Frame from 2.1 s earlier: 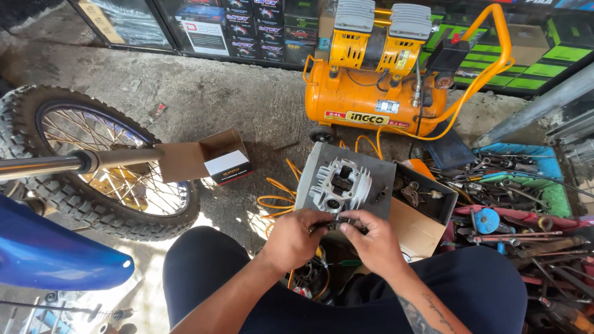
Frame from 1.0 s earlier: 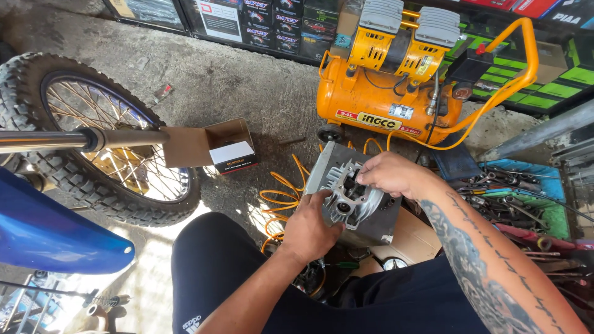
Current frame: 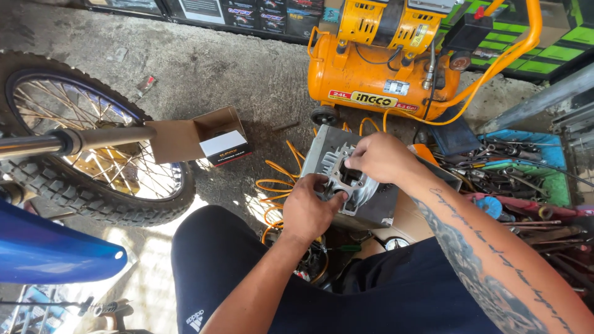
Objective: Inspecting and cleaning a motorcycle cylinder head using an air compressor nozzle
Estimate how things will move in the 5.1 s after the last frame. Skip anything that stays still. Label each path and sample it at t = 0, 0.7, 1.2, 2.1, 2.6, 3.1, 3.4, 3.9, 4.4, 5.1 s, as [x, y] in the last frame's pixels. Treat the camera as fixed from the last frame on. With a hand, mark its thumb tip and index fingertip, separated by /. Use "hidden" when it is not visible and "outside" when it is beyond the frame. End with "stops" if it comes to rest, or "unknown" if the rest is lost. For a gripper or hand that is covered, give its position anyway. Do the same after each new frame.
left hand: [343, 196]/[325, 183] [348, 197]/[330, 168] [350, 194]/[330, 167] [339, 206]/[355, 168] [342, 205]/[353, 163] [339, 206]/[348, 164] stops
right hand: [351, 164]/[357, 162] [371, 189]/[369, 187] [367, 192]/[369, 187] [370, 189]/[371, 185] [370, 191]/[369, 187] [367, 194]/[370, 188] [367, 193]/[369, 190] [369, 191]/[368, 192] [370, 188]/[369, 186] [367, 191]/[371, 178]

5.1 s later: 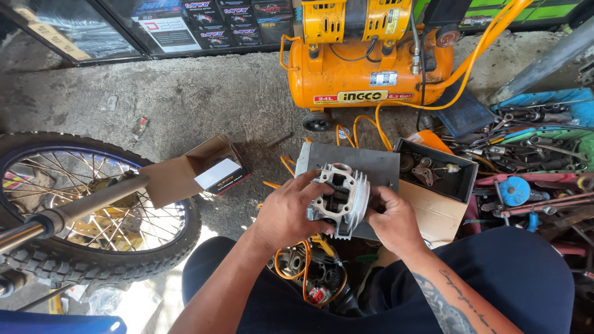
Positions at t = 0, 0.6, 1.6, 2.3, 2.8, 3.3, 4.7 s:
left hand: [334, 234]/[329, 191] [336, 234]/[334, 191] [336, 234]/[333, 193] [335, 235]/[332, 193] [332, 231]/[331, 189] [327, 233]/[333, 192] [319, 232]/[327, 187]
right hand: [359, 210]/[360, 195] [365, 210]/[365, 192] [361, 209]/[361, 198] [361, 204]/[359, 202] [364, 203]/[359, 204] [362, 202]/[358, 205] [354, 202]/[351, 204]

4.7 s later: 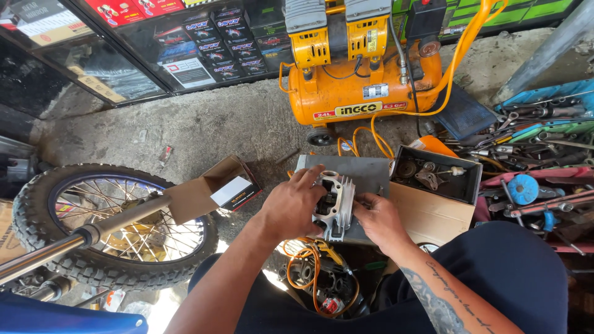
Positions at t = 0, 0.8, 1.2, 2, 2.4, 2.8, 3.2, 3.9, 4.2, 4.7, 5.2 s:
small dark steel rocker arm: hidden [323, 200] [323, 182] [323, 191] [321, 194] [323, 195] [328, 190] [327, 191] [328, 197] hidden hidden
left hand: [317, 233]/[321, 191] [319, 217]/[325, 183] [320, 197]/[316, 171] [323, 196]/[316, 193] [327, 202]/[318, 203] [324, 201]/[315, 204] [328, 198]/[318, 201] [330, 200]/[322, 200] [332, 204]/[324, 205] [321, 189]/[327, 171] [329, 202]/[335, 165]
right hand: [350, 204]/[349, 207] [317, 213]/[330, 205] [321, 194]/[317, 177] [335, 191]/[324, 183] [376, 160]/[370, 156] [358, 175]/[355, 177] [357, 178]/[354, 179] [367, 199]/[366, 196] [382, 207]/[370, 194] [352, 209]/[352, 201] [357, 205]/[355, 201]

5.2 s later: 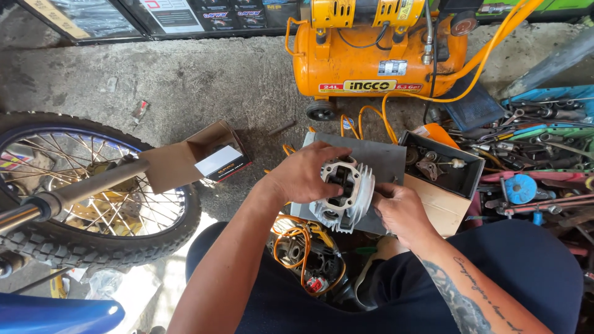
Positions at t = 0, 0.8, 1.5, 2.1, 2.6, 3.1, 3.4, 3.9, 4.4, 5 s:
right hand: [367, 197]/[364, 192] [366, 203]/[369, 198] [368, 197]/[371, 210] [364, 203]/[366, 197] [372, 194]/[369, 201] [371, 198]/[370, 205] [372, 195]/[372, 206] [369, 196]/[367, 200] stops

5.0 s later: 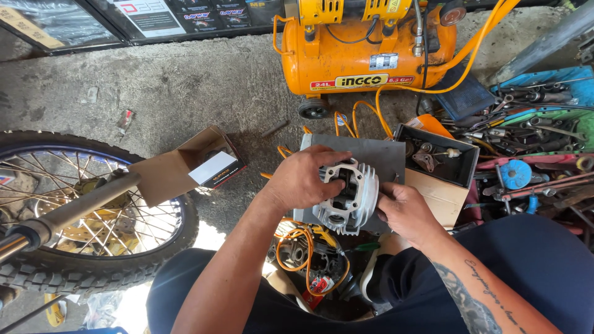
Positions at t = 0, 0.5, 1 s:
left hand: [342, 187]/[348, 153] [336, 182]/[350, 153] [336, 160]/[350, 153]

